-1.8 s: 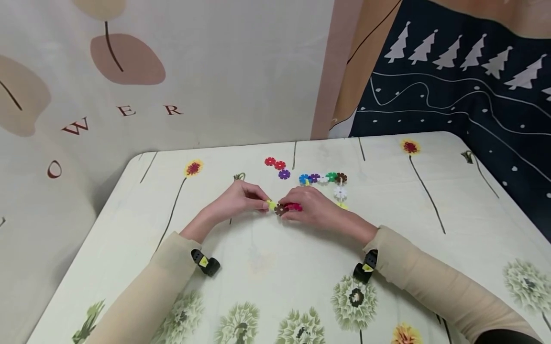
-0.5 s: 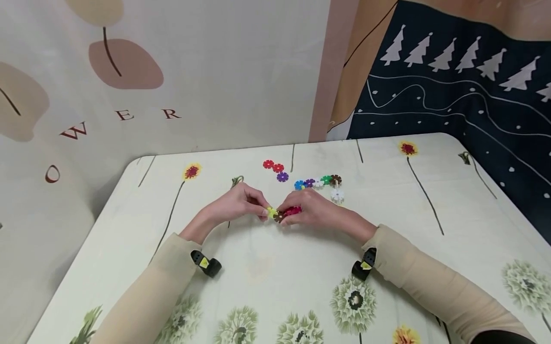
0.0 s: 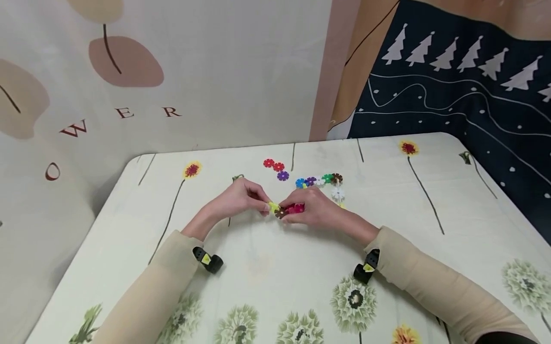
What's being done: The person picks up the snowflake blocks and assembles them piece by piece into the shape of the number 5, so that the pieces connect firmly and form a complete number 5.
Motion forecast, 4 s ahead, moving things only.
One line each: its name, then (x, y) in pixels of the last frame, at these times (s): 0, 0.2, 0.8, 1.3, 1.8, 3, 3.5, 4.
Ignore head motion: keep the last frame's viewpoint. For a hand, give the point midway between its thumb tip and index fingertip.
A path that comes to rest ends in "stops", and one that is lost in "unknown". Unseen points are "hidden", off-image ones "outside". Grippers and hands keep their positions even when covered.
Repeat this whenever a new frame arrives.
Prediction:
yellow snowflake block: (274, 207) (275, 205) (276, 206) (279, 206) (283, 204) stops
purple snowflake block: (283, 176) (283, 176) (283, 176) (283, 176) (282, 178) (266, 200) (272, 199) (275, 202)
left hand: (262, 208) (262, 206) (262, 203) (273, 175) (275, 177) (260, 197) (263, 195) (267, 199)
right hand: (273, 216) (272, 215) (271, 214) (275, 210) (279, 209) (277, 205) stops

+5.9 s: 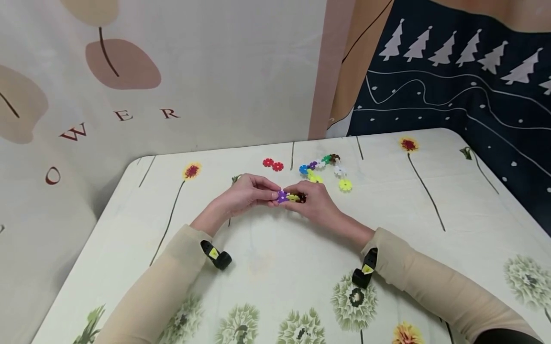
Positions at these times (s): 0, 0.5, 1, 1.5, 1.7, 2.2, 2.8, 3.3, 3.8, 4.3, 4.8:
yellow snowflake block: (292, 197) (295, 201) (296, 202) (296, 201) (296, 201) (296, 201) (297, 204) stops
purple snowflake block: (282, 197) (283, 201) (284, 203) (284, 203) (284, 202) (284, 202) (285, 205) (284, 208) (285, 209) stops
red snowflake block: (268, 162) (269, 162) (267, 163) (260, 177) (258, 184) (264, 195) (272, 201) (276, 203) (276, 203) (278, 207) (279, 207)
left hand: (270, 193) (261, 162) (261, 163) (254, 176) (251, 181) (254, 194) (264, 200) (266, 202) (266, 202) (269, 205) (268, 206)
right hand: (274, 200) (276, 206) (277, 208) (277, 206) (277, 205) (277, 205) (278, 209) (277, 211) stops

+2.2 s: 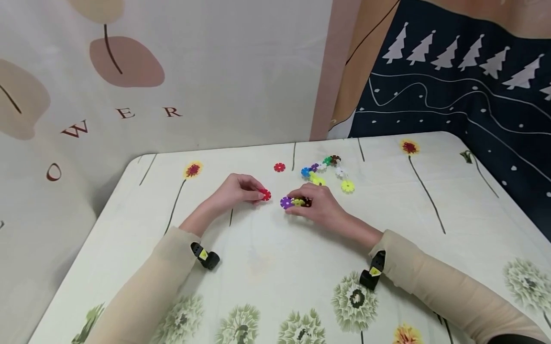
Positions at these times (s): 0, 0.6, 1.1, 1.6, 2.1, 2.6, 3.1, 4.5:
purple snowflake block: (286, 203) (286, 206) (285, 208) (287, 209) (286, 213) (287, 212) (286, 213) (292, 221)
red snowflake block: (265, 195) (274, 201) (278, 203) (278, 203) (280, 207) (281, 207) (282, 208) (283, 212)
left hand: (256, 194) (265, 200) (268, 202) (268, 202) (270, 205) (269, 206) (270, 207) (273, 163)

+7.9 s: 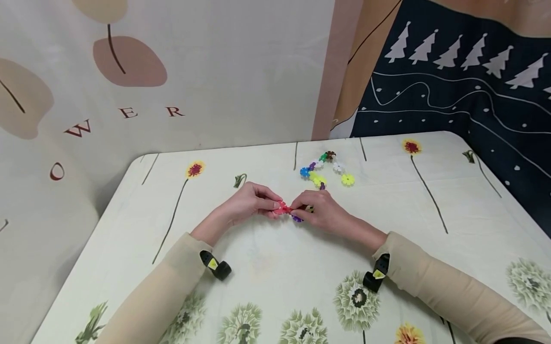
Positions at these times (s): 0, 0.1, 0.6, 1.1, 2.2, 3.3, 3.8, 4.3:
multicolored snowflake block chain: (317, 180) (316, 181) (317, 182) (317, 182) (316, 182) (292, 183) stops
red snowflake block: (288, 209) (287, 210) (287, 214) (287, 216) (289, 216) (291, 225) stops
red snowflake block: (280, 207) (279, 209) (280, 213) (279, 214) (279, 214) (282, 227) stops
left hand: (272, 206) (272, 206) (266, 201) (267, 187) (293, 171) (263, 175) (271, 151) (273, 155)
right hand: (284, 214) (283, 214) (283, 219) (286, 220) (302, 226) (296, 224) stops

